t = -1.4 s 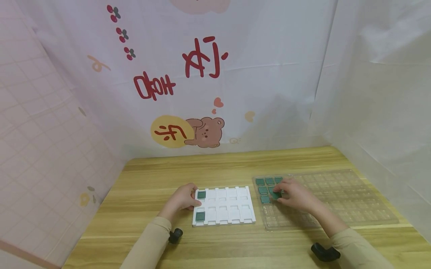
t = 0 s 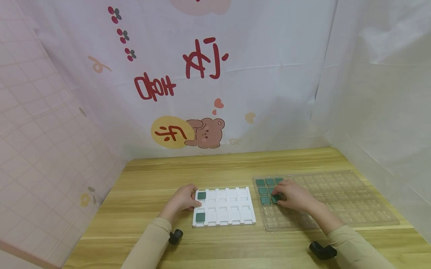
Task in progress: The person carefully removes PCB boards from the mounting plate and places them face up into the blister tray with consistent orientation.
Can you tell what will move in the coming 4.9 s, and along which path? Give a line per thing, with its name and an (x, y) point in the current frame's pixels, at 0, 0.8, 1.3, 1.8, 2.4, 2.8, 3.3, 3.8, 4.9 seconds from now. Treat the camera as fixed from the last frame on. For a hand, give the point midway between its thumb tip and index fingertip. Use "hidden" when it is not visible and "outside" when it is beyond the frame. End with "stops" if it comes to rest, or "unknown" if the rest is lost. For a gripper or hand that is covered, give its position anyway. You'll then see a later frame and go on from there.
right hand: (277, 201) (277, 200) (275, 200) (261, 196) (236, 195) (222, 198) (210, 199) (202, 197) (202, 197)

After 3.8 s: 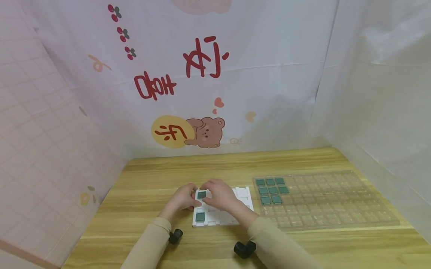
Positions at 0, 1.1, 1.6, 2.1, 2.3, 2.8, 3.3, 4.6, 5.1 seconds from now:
green square PCB board: (201, 195) (201, 195) (202, 195) (202, 194) (201, 194) (204, 194) (210, 196) (248, 191) (264, 193)
right hand: (202, 196) (201, 197) (201, 197) (201, 197) (201, 196) (203, 196) (210, 198) (248, 194) (264, 196)

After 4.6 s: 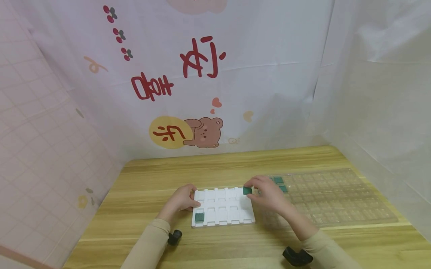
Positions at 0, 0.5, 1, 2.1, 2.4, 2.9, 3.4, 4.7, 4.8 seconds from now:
green square PCB board: (247, 191) (263, 193) (274, 194) (286, 197) (286, 197) (286, 197) (287, 197) hidden hidden
right hand: (247, 193) (263, 196) (275, 197) (287, 199) (286, 199) (287, 199) (287, 199) (268, 194) (265, 195)

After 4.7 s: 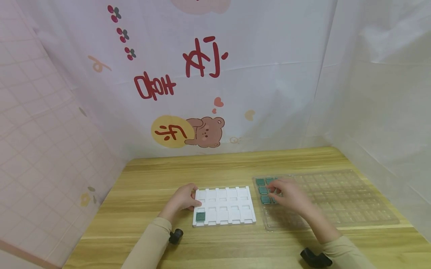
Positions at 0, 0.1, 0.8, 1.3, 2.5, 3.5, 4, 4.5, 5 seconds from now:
green square PCB board: (201, 217) (201, 217) (201, 217) (201, 217) (200, 216) (200, 216) (201, 215) (212, 211) (229, 206)
right hand: (269, 194) (266, 195) (238, 200) (217, 204) (198, 217) (201, 219) (202, 219) (211, 215) (229, 209)

